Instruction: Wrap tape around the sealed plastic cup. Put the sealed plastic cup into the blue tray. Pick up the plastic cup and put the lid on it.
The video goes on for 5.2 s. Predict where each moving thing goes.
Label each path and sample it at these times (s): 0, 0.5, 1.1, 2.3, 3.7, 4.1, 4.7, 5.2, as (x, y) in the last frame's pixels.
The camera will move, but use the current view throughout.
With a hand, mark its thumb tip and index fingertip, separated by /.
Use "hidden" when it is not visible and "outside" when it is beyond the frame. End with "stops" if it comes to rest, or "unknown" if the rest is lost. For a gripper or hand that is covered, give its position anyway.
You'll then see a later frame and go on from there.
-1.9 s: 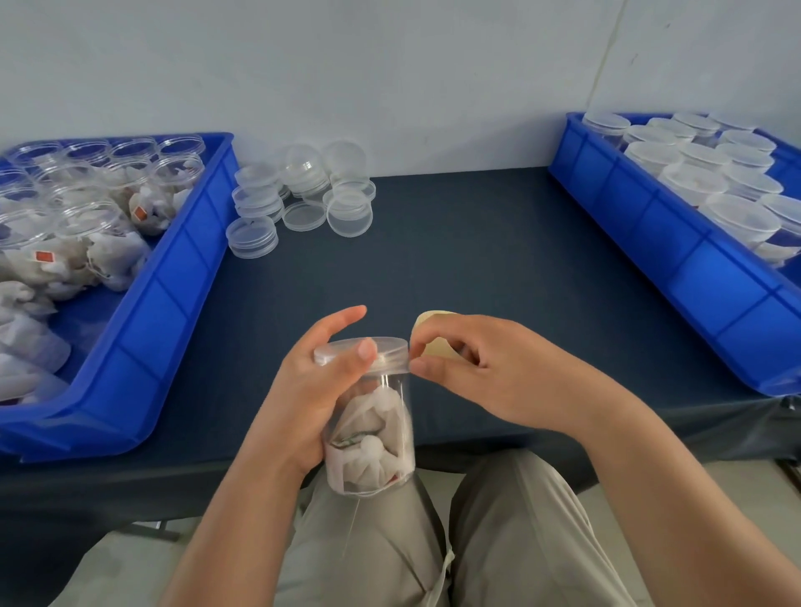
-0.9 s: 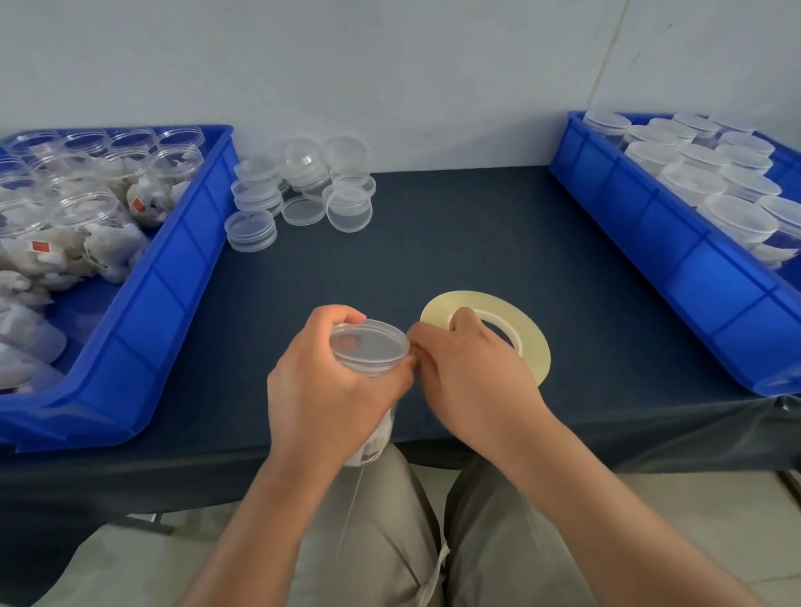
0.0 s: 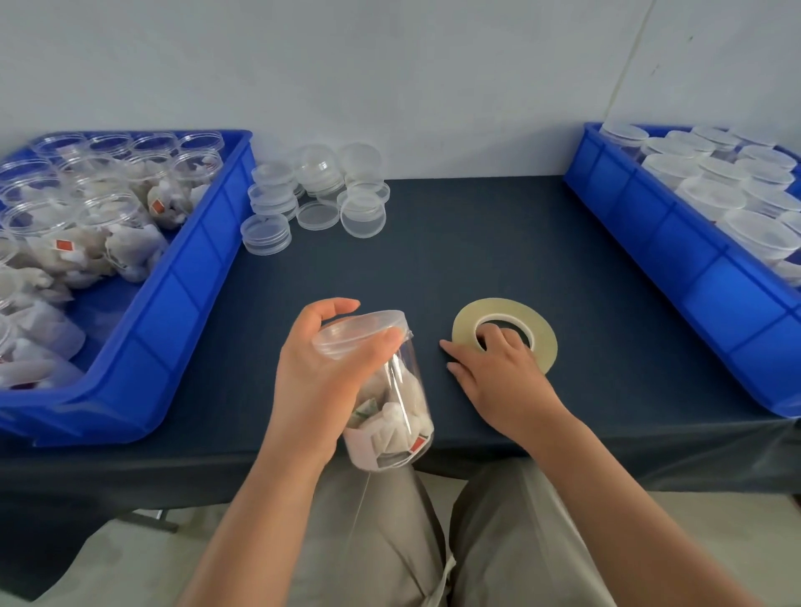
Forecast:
clear plastic cup of tea bags: (379, 393) (401, 409) (396, 409) (788, 146) outside outside hidden hidden
left hand: (393, 337)/(360, 303) (401, 331)/(384, 312) (401, 331)/(387, 309) (365, 305)/(393, 307) unknown
right hand: (454, 359)/(446, 336) (405, 331)/(397, 306) (420, 326)/(400, 293) (757, 138)/outside unknown

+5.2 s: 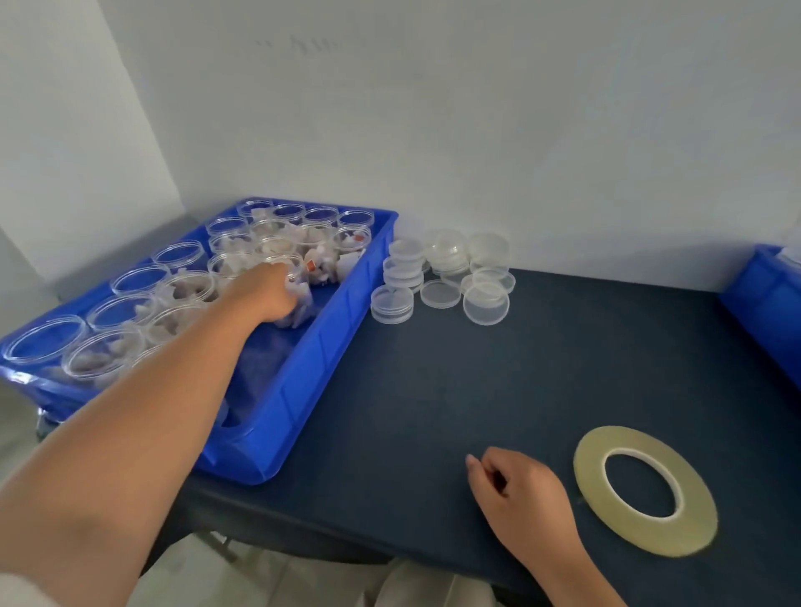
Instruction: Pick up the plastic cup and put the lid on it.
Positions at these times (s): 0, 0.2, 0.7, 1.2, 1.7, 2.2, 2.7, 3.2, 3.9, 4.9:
clear plastic cup of tea bags: (288, 293) (295, 288) (453, 326) (519, 425) (517, 425) (515, 425) (516, 421) (514, 429) hidden (526, 443)
round translucent plastic lid: (486, 299) (486, 299) (486, 299) (486, 299) (486, 299) (497, 305) (489, 299) (519, 402) hidden (545, 438)
left hand: (287, 308)/(285, 290) (285, 277)/(275, 286) (460, 351)/(421, 329) (524, 471)/(502, 435) (480, 311)/(450, 294) (491, 306)/(458, 306) (483, 303)/(475, 293) (514, 381)/(510, 357) (585, 432)/(531, 403) (581, 447)/(546, 443)
right hand: (471, 464)/(503, 499) (470, 461)/(504, 495) (462, 463)/(487, 441) (474, 459)/(534, 408) (469, 457)/(535, 401) (467, 459)/(533, 401) (471, 454)/(532, 401) (470, 454)/(528, 408) (491, 452)/(506, 427) (481, 459)/(493, 440)

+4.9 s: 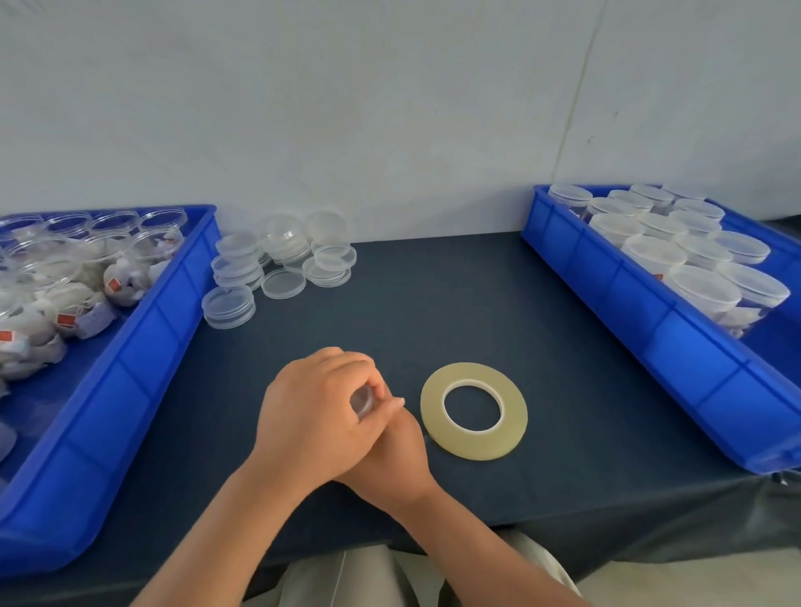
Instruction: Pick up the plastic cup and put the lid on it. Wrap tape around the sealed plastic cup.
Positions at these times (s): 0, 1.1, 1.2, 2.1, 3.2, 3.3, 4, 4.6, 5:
yellowish tape roll: (473, 409) (473, 409) (473, 409) (453, 405) (436, 424) (439, 415) (419, 402) stops
clear plastic cup of tea bags: (363, 407) (366, 399) (364, 392) (334, 406) (334, 406) (335, 414) (346, 428) stops
round translucent plastic lid: (362, 398) (362, 384) (360, 378) (334, 381) (334, 381) (333, 382) (350, 374) stops
left hand: (399, 395)/(370, 402) (386, 389)/(383, 369) (381, 385)/(382, 364) (434, 425)/(418, 384) (366, 438)/(367, 416) (350, 427)/(307, 379) (355, 397)/(326, 341) (386, 404)/(342, 358) (378, 390)/(341, 360)
right hand: (316, 439)/(333, 415) (318, 431)/(352, 380) (312, 437)/(345, 368) (445, 440)/(463, 442) (419, 450)/(401, 459) (420, 438)/(411, 445) (391, 401)/(406, 429) (394, 394)/(399, 419) (389, 392)/(399, 418)

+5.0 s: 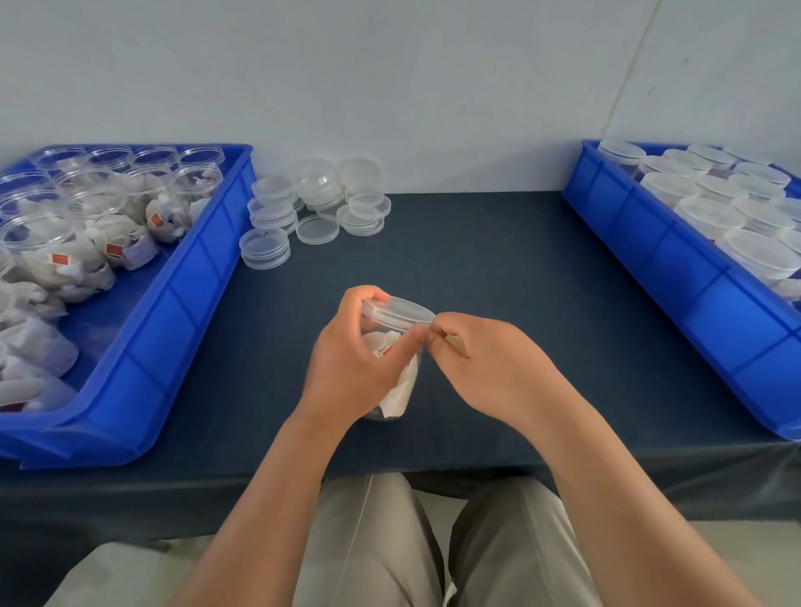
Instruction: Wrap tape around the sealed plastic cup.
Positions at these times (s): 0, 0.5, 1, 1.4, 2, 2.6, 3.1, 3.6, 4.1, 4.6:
yellowish tape roll: (457, 344) hidden hidden hidden (467, 365) (465, 361) (487, 355) (457, 355) (449, 362) (459, 363)
clear plastic cup of tea bags: (393, 359) (379, 377) (383, 402) (394, 402) (408, 395) (390, 387) (379, 382) (368, 396) (375, 401) (388, 391)
round translucent plastic lid: (399, 313) (387, 325) (400, 335) (412, 331) (413, 339) (397, 333) (388, 330) (378, 344) (387, 350) (396, 341)
left hand: (422, 327)/(385, 297) (388, 323)/(375, 309) (373, 323)/(400, 336) (387, 316)/(430, 329) (399, 327)/(397, 294) (416, 342)/(391, 307) (390, 327)/(384, 302) (368, 339)/(392, 337) (378, 343)/(395, 336) (418, 357)/(390, 312)
right hand: (431, 331)/(438, 357) (440, 332)/(422, 338) (439, 333)/(424, 342) (443, 334)/(417, 337) (423, 354)/(439, 370) (439, 361)/(439, 318) (469, 357)/(461, 332) (426, 361)/(418, 334) (412, 375)/(400, 326) (416, 365)/(414, 329)

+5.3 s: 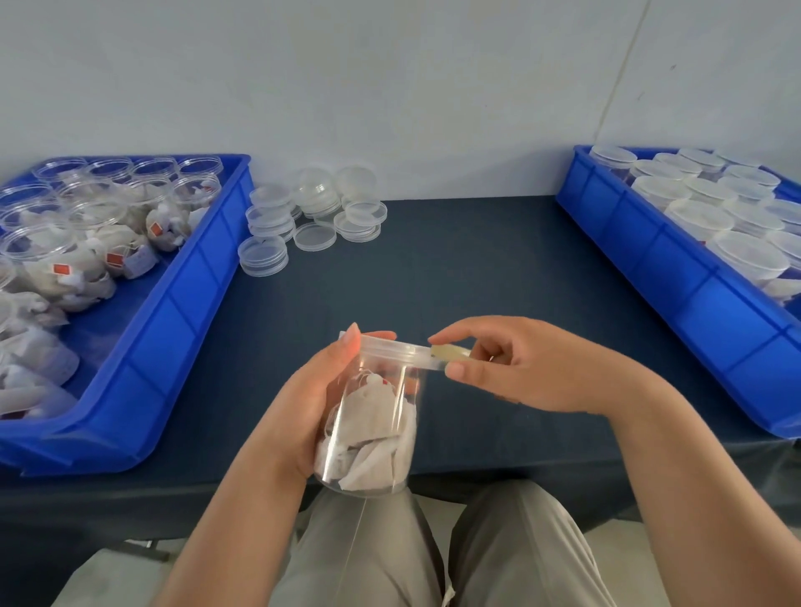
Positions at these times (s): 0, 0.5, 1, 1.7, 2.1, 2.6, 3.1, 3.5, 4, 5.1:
yellowish tape roll: (461, 357) (462, 366) (465, 376) (470, 361) (454, 357) (469, 368) (487, 351) (499, 342) (470, 360) (475, 359)
clear plastic cup of tea bags: (373, 415) (371, 430) (392, 438) (369, 407) (380, 422) (378, 421) (360, 398) (431, 449) (384, 416) (407, 421)
round translucent plastic lid: (388, 349) (392, 367) (407, 374) (369, 345) (382, 356) (384, 366) (367, 358) (435, 397) (371, 354) (392, 352)
left hand: (362, 328)/(394, 347) (367, 339)/(429, 367) (371, 340)/(407, 336) (383, 354)/(364, 313) (388, 357)/(380, 319) (421, 390)/(375, 326) (414, 384)/(357, 326) (485, 451)/(430, 358) (391, 357)/(371, 324) (404, 344)/(392, 322)
right hand: (449, 360)/(428, 338) (422, 384)/(394, 349) (414, 398)/(405, 340) (433, 378)/(429, 335) (440, 368)/(446, 396) (434, 373)/(432, 387) (417, 339)/(421, 357) (441, 341)/(447, 347) (427, 383)/(427, 372) (424, 342)/(407, 313)

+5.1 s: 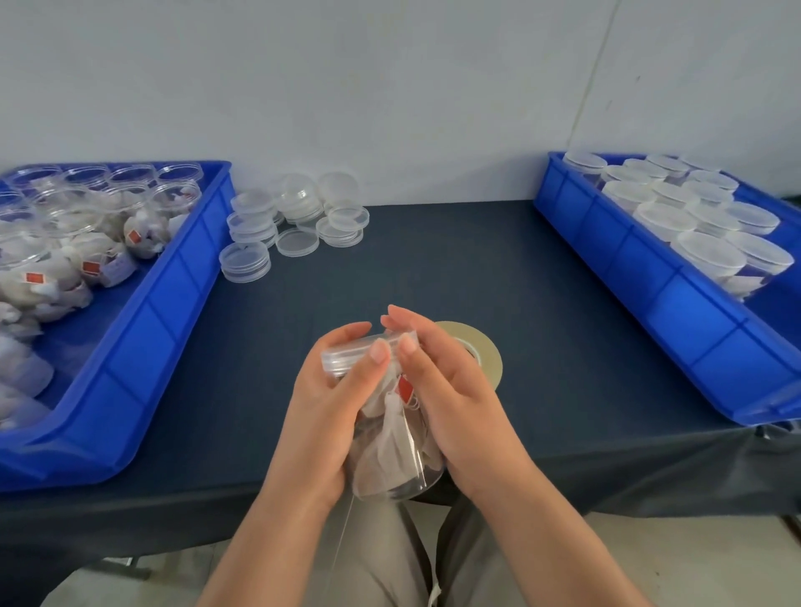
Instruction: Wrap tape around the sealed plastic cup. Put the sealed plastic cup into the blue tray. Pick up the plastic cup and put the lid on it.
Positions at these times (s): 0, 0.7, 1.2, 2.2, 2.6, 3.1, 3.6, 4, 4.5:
clear plastic cup of tea bags: (386, 417) (394, 420) (672, 225) (770, 291) (761, 259) (789, 235) hidden hidden hidden
round translucent plastic lid: (369, 350) (396, 361) (728, 189) (789, 268) (770, 241) (788, 227) hidden hidden hidden
left hand: (382, 343)/(372, 323) (369, 354)/(383, 311) (324, 317)/(357, 317) (359, 371)/(374, 359) (343, 377)/(356, 364) (367, 388)/(379, 383) (300, 387)/(321, 431) (152, 267)/(148, 280) (174, 222)/(180, 191)
right hand: (402, 341)/(385, 313) (419, 395)/(415, 330) (656, 222)/(699, 176) (760, 297)/outside (740, 285)/(757, 260) (684, 185)/(654, 209) (354, 416)/(381, 432) (352, 417)/(381, 430) (354, 424)/(379, 426)

